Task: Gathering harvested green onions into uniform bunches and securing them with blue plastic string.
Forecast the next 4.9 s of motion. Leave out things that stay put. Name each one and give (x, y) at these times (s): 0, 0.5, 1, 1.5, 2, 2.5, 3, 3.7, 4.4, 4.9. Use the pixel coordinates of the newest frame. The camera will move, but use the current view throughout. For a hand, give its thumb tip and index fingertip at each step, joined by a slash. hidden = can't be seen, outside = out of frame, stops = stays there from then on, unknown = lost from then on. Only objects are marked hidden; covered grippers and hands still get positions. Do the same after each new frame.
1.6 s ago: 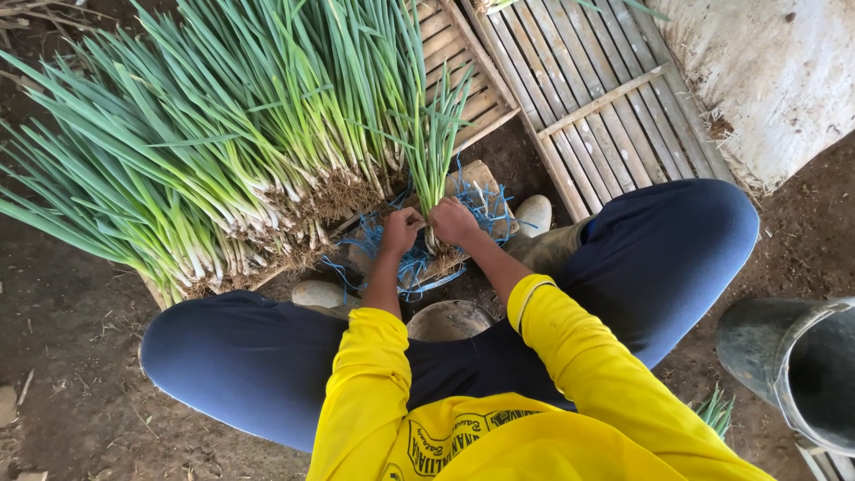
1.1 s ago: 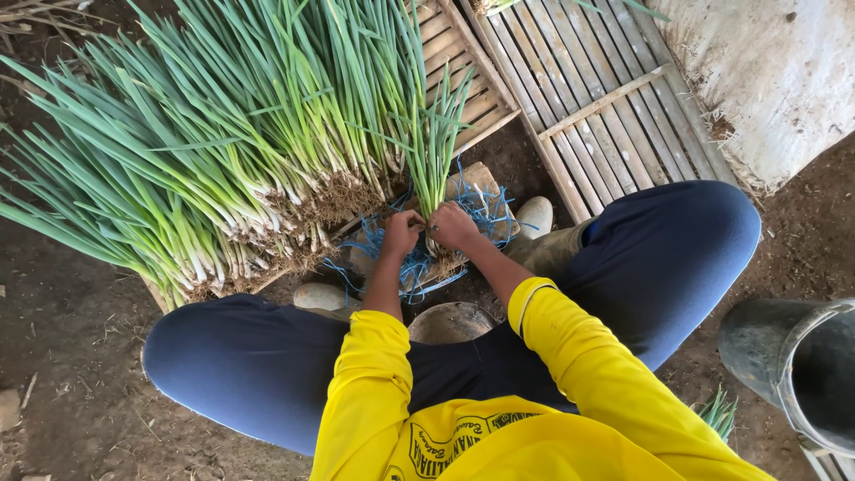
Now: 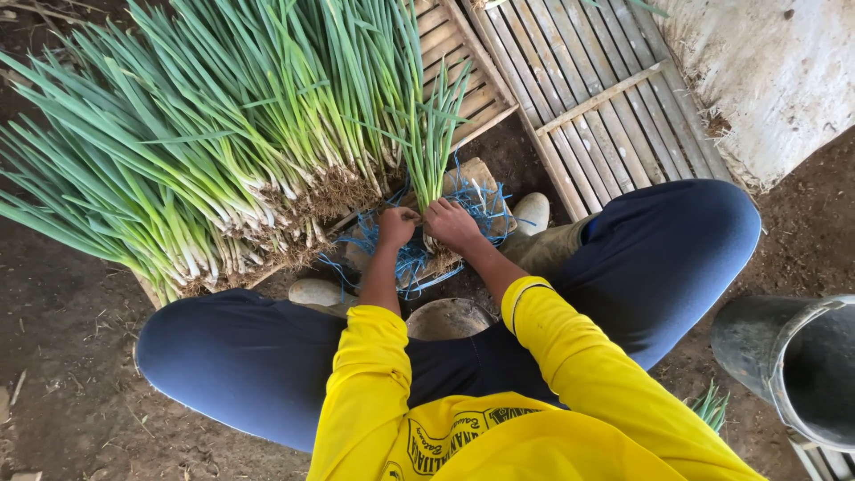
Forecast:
bunch of green onions with blue string: (430, 158) (429, 158) (427, 159) (427, 160) (427, 161) (415, 160) (447, 139) (576, 71) outside (425, 41)
left hand: (415, 218)/(417, 217) (413, 222)/(417, 220) (413, 222)/(415, 220) (412, 222)/(412, 222) (415, 218)/(417, 218) (423, 185)/(387, 188) (434, 214)/(417, 180) (435, 197)/(424, 148) (424, 283)/(414, 254) (418, 281)/(408, 255)
right hand: (424, 218)/(429, 215) (426, 222)/(430, 213) (430, 224)/(437, 216) (436, 224)/(439, 225) (442, 210)/(443, 211) (427, 194)/(424, 194) (413, 167)/(430, 158) (558, 48)/(540, 68) outside outside

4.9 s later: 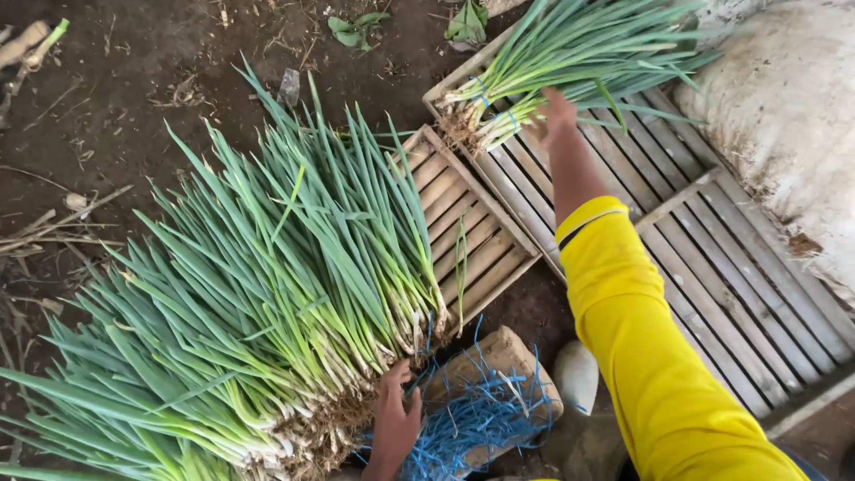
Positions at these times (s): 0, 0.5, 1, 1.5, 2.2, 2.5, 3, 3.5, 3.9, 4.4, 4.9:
handful of long green onions: hidden hidden hidden hidden hidden (266, 277) (250, 290) (204, 264) (198, 261) (277, 254) (262, 275)
left hand: (418, 391)/(408, 364) (329, 345)/(340, 324) (240, 310)/(243, 290) (253, 302)/(253, 287) (221, 306)/(209, 288) (264, 316)/(257, 316) (277, 348)/(279, 324) (237, 331)/(236, 309) (210, 332)/(230, 308) (318, 336)/(310, 330) (320, 346)/(298, 319)
right hand: (546, 87)/(546, 88) (420, 216)/(423, 212) (313, 322)/(329, 303) (321, 327)/(329, 308) (293, 313)/(324, 287) (315, 339)/(317, 324) (326, 398)/(352, 343) (330, 332)/(341, 316) (302, 335)/(298, 305) (322, 336)/(329, 309) (326, 332)/(330, 318)

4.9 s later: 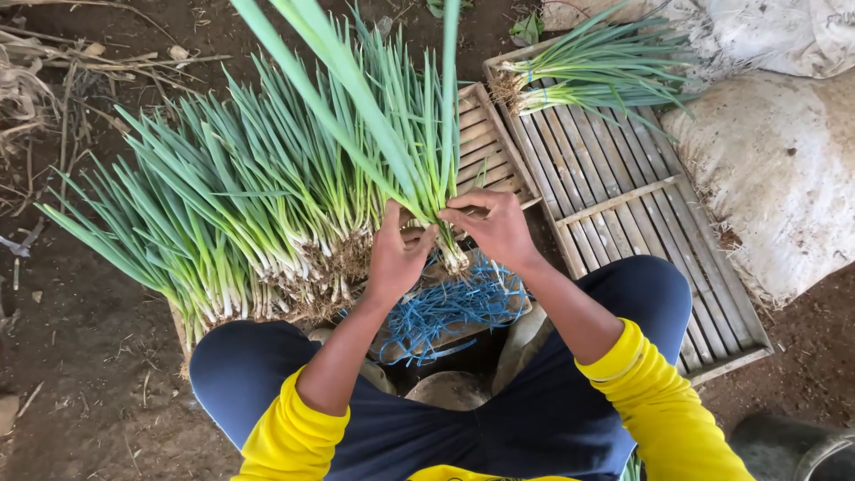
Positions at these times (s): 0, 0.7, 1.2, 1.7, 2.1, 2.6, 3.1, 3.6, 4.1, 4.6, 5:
handful of long green onions: (401, 147) (402, 156) (392, 161) (358, 163) (343, 168) (343, 165) (353, 167) (290, 166) (260, 168) (306, 173) (323, 175)
left hand: (440, 222)/(417, 200) (426, 214)/(401, 198) (426, 218)/(408, 201) (426, 209)/(404, 194) (426, 217)/(433, 205) (412, 202)/(389, 204) (414, 202)/(388, 209) (330, 178)/(345, 175) (293, 175)/(311, 177) (357, 186)/(382, 198) (374, 198)/(396, 214)
right hand: (444, 213)/(447, 204) (443, 221)/(445, 210) (440, 225)/(440, 218) (440, 221)/(436, 212) (431, 231)/(440, 221) (438, 223)/(436, 217) (430, 232)/(433, 224) (440, 273)/(450, 278) (474, 270)/(470, 269) (413, 253)/(415, 231) (422, 236)/(422, 229)

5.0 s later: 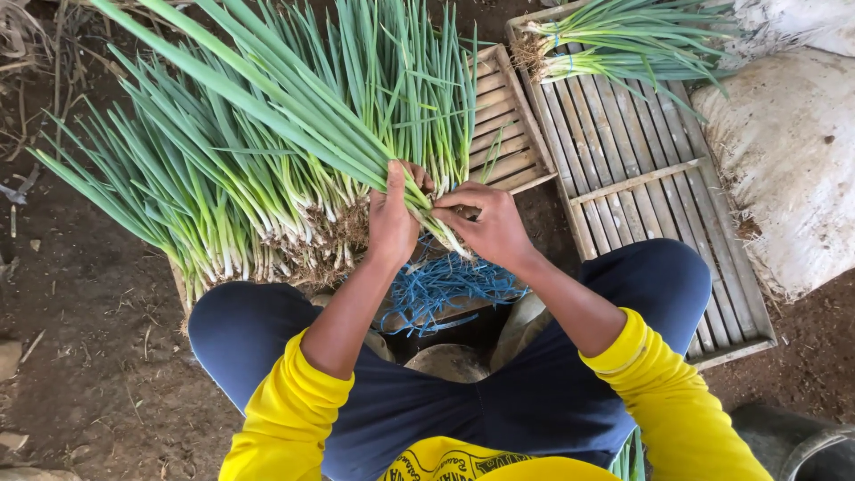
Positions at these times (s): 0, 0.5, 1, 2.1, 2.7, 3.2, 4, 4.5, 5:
handful of long green onions: (334, 138) (314, 138) (226, 162) (256, 133) (354, 130) (378, 136) (375, 142) (389, 141) (393, 143)
left hand: (388, 165)/(410, 184) (378, 161)/(396, 178) (274, 128)/(285, 152) (293, 124)/(288, 122) (389, 162)/(380, 130) (437, 180)/(394, 162) (419, 183)/(411, 163) (423, 196)/(410, 175) (424, 193)/(410, 172)
right hand: (437, 209)/(437, 201) (446, 208)/(443, 212) (471, 180)/(467, 183) (460, 259)/(456, 255) (468, 204)/(464, 196) (437, 212)/(444, 199) (444, 205)/(443, 198) (441, 215)/(437, 209) (442, 211)/(441, 202)

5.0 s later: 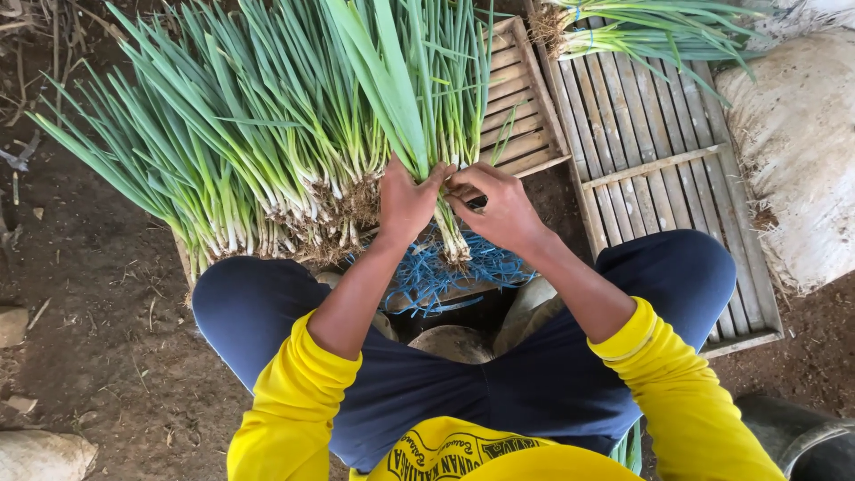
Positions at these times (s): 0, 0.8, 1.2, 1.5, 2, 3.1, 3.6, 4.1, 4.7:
handful of long green onions: (401, 120) (371, 120) (374, 120) (348, 116) (309, 111) (297, 107) (368, 114) (406, 112) (422, 118)
left hand: (432, 173)/(417, 151) (418, 137)/(371, 122) (413, 142)/(380, 119) (377, 116)/(331, 112) (339, 105)/(339, 103) (329, 104)/(327, 101) (403, 125)/(391, 108) (430, 143)/(415, 113) (458, 160)/(426, 125)
right hand: (450, 193)/(449, 184) (450, 198)/(457, 194) (441, 215)/(442, 207) (455, 264)/(459, 267) (461, 242)/(449, 244) (451, 266)/(449, 267) (425, 237)/(437, 192) (445, 194)/(452, 176) (461, 183)/(467, 178)

